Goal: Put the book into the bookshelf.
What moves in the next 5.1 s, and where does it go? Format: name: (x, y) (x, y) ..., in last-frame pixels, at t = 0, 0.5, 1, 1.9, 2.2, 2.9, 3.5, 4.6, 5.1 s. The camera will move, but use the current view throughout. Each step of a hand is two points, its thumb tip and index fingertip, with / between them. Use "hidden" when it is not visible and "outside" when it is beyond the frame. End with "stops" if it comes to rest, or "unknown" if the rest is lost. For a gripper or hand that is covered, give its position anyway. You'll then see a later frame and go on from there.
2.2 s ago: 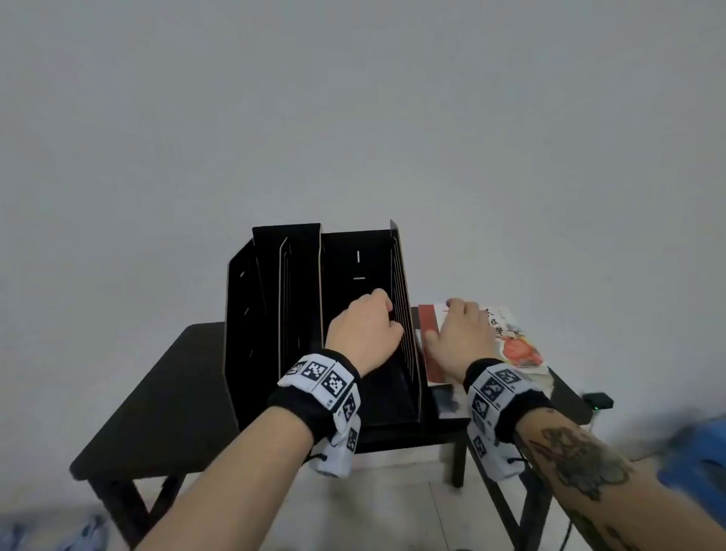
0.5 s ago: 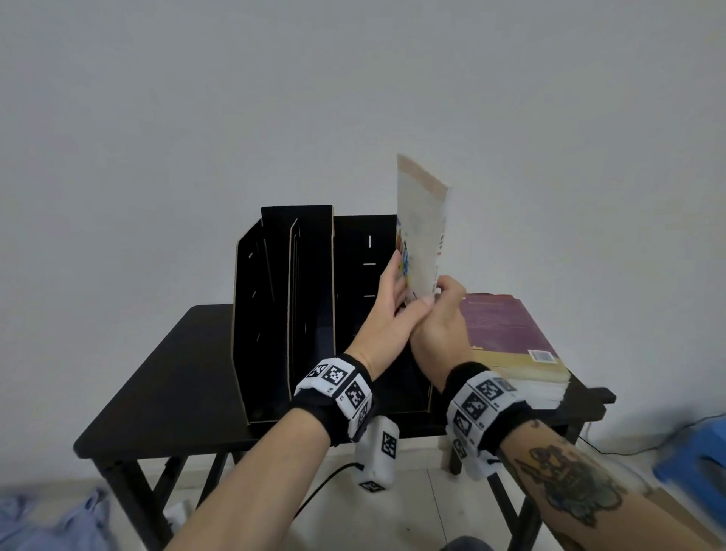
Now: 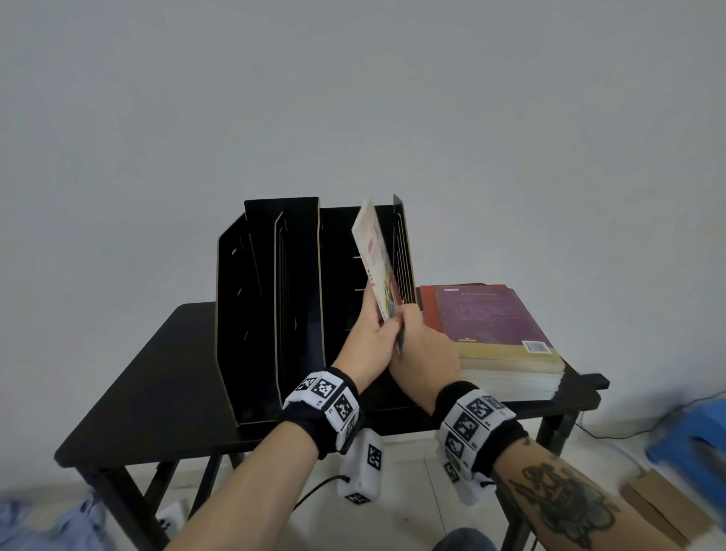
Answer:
thin illustrated book with tan band: (378, 267) (391, 270) (401, 277) (402, 284) (401, 283) (399, 280) (399, 285) (395, 329) (401, 251)
thick purple book: (495, 325) (495, 325) (495, 325) (495, 325) (481, 317) (482, 313) (489, 290) (395, 227) (373, 256)
left hand: (399, 312)/(384, 272) (396, 328)/(383, 278) (412, 331)/(400, 284) (413, 351)/(404, 297) (408, 347)/(400, 297) (405, 341)/(397, 298) (403, 351)/(401, 313) (413, 371)/(374, 313) (425, 354)/(388, 302)
right hand: (390, 331)/(394, 320) (441, 336)/(443, 326) (428, 351)/(456, 322) (493, 322)/(515, 318) (492, 323)/(528, 341) (504, 325)/(538, 337) (517, 281)/(527, 293) (404, 269)/(411, 272) (384, 299)/(395, 283)

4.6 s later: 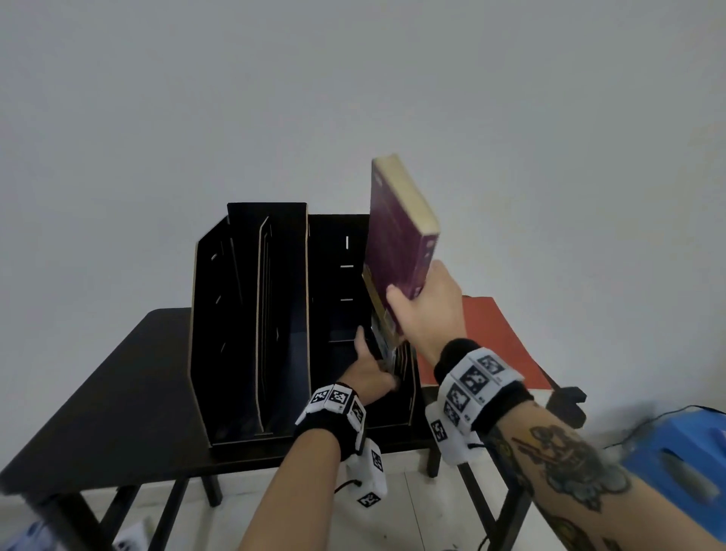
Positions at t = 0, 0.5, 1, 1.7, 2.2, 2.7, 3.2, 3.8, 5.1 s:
thin illustrated book with tan band: (383, 344) (393, 264) (397, 284) (402, 311) (402, 311) (402, 311) (402, 311) hidden hidden
thick purple book: (398, 244) (371, 273) (383, 287) (387, 299) (386, 302) (387, 304) (389, 305) hidden (399, 305)
thin red booklet: (493, 339) (493, 339) (493, 339) (493, 339) (458, 342) (492, 320) (548, 166) (378, 262) (374, 277)
left hand: (399, 387)/(360, 325) (412, 370)/(375, 315) (392, 372)/(381, 319) (385, 366)/(374, 323) (383, 364)/(373, 322) (384, 368)/(372, 324) (389, 366)/(372, 324) (404, 387)/(349, 327) (390, 377)/(380, 332)
right hand: (395, 283)/(401, 285) (373, 312)/(384, 296) (379, 313)/(397, 304) (407, 330)/(402, 318) (471, 335)/(500, 327) (532, 314)/(542, 310) (488, 232)/(482, 229) (385, 317)/(384, 267) (382, 338)/(385, 304)

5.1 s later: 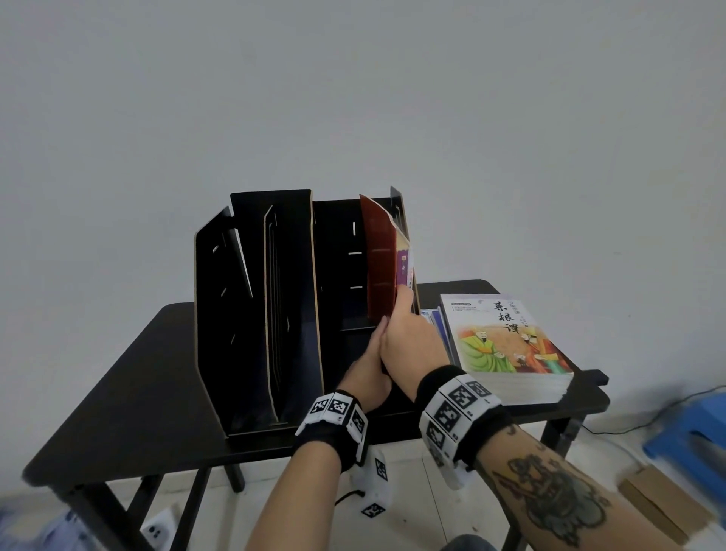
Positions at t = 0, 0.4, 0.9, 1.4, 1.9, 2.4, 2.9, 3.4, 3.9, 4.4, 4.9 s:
thin red booklet: (381, 261) (381, 264) (382, 273) (382, 273) (379, 274) (370, 278) (351, 231) (388, 242) stops
thin illustrated book with lavender band: (503, 336) (503, 336) (503, 336) (496, 323) (502, 150) (462, 148) (384, 235) (377, 266) (380, 279) (370, 298) (377, 298)
left hand: (403, 364)/(391, 319) (398, 374)/(391, 324) (392, 380)/(387, 311) (393, 381)/(387, 310) (394, 381)/(388, 310) (391, 379)/(388, 314) (399, 379)/(389, 325) (408, 377)/(381, 320) (391, 364)/(390, 342) (376, 377)/(392, 341) (393, 379)/(385, 321)
right hand: (393, 324)/(395, 290) (391, 323)/(399, 293) (447, 331)/(479, 315) (454, 328)/(462, 325) (517, 193)/(528, 197) (414, 232)/(422, 253) (388, 298)/(398, 275) (393, 325)/(396, 317) (379, 327)/(395, 318) (388, 333)/(396, 336) (446, 339)/(465, 334)

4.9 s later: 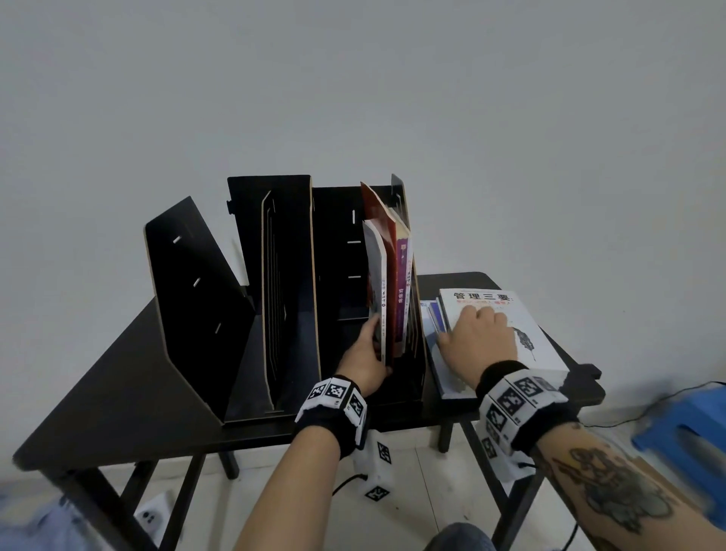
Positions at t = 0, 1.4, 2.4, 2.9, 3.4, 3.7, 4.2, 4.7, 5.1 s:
thin illustrated book with lavender band: (377, 286) (381, 285) (387, 280) stops
white book with three figures: (505, 327) (501, 140) (377, 224) (374, 261) (376, 278) (377, 276) (377, 280) (375, 285) (375, 286)
left hand: (391, 369)/(383, 310) (390, 368)/(383, 298) (394, 352)/(383, 339) (405, 355)/(376, 307) (404, 363)/(379, 318) (400, 357)/(371, 319) (385, 358)/(378, 312) (385, 360)/(376, 304) (385, 361)/(375, 303)
right hand: (444, 329)/(464, 325) (504, 190)/(516, 178) (383, 299)/(387, 284) (383, 315)/(387, 319) (376, 335)/(388, 342) (381, 327)/(391, 327) (384, 331)/(393, 345) (440, 314)/(442, 324) (448, 347)/(465, 335)

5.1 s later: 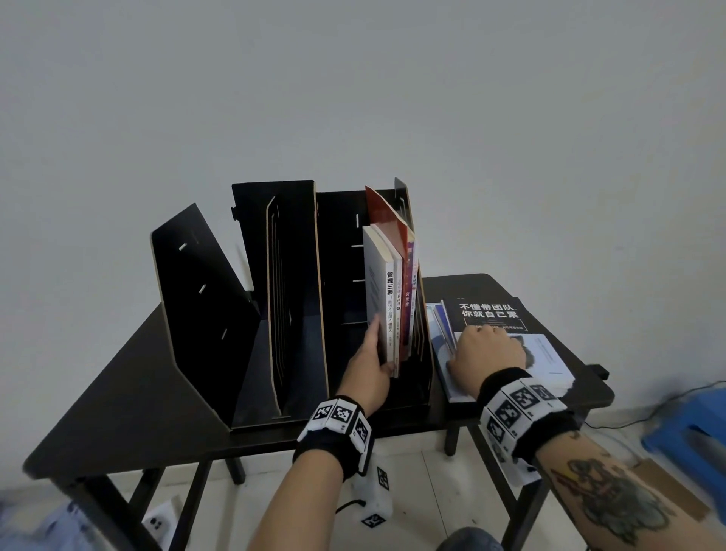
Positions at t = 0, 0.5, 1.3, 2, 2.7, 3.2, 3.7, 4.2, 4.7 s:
black and white wolf book: (505, 341) (474, 302) (532, 146) (377, 246) (371, 282) (375, 286) (373, 287) stops
left hand: (391, 365)/(380, 307) (404, 366)/(382, 308) (404, 362)/(380, 311) (410, 353)/(343, 307) (397, 356)/(371, 320) (397, 360)/(377, 330) (393, 335)/(386, 332) (379, 358)/(379, 335) (389, 362)/(388, 330)
right hand: (455, 350)/(471, 338) (469, 296)/(482, 309) (444, 232)/(452, 276) (377, 321)/(386, 264) (361, 340)/(375, 325) (378, 343)/(387, 331) (387, 349)/(386, 350) (382, 353)/(384, 349) (398, 323)/(411, 343)

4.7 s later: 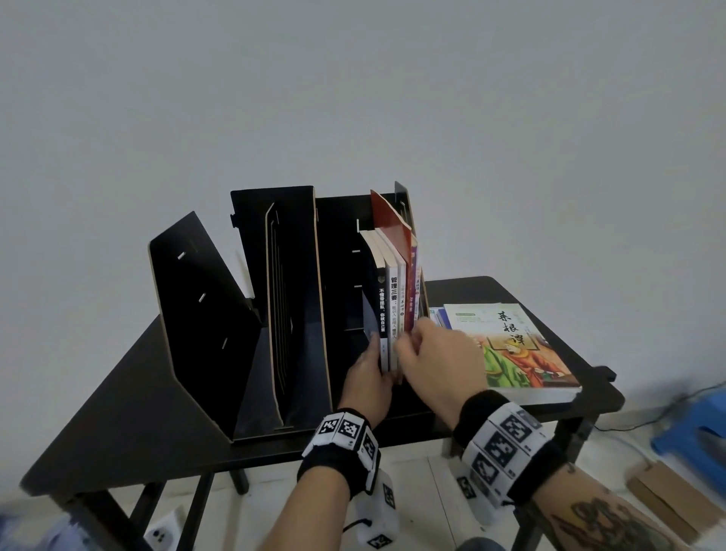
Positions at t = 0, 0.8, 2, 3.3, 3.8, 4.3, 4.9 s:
black and white wolf book: (377, 298) (376, 300) (376, 312) (385, 301) stops
thin illustrated book with green band: (517, 345) (486, 310) (462, 152) (369, 283) (368, 291) stops
left hand: (393, 368)/(391, 336) (392, 369)/(384, 326) (392, 369)/(382, 330) (413, 366)/(381, 325) (408, 376)/(376, 343) (391, 384)/(375, 345) (388, 371)/(380, 330)
right hand: (401, 329)/(415, 350) (461, 315)/(475, 321) (398, 258)/(401, 283) (374, 349)/(383, 348) (377, 349)/(381, 356) (387, 351)/(387, 352) (440, 331)/(441, 328)

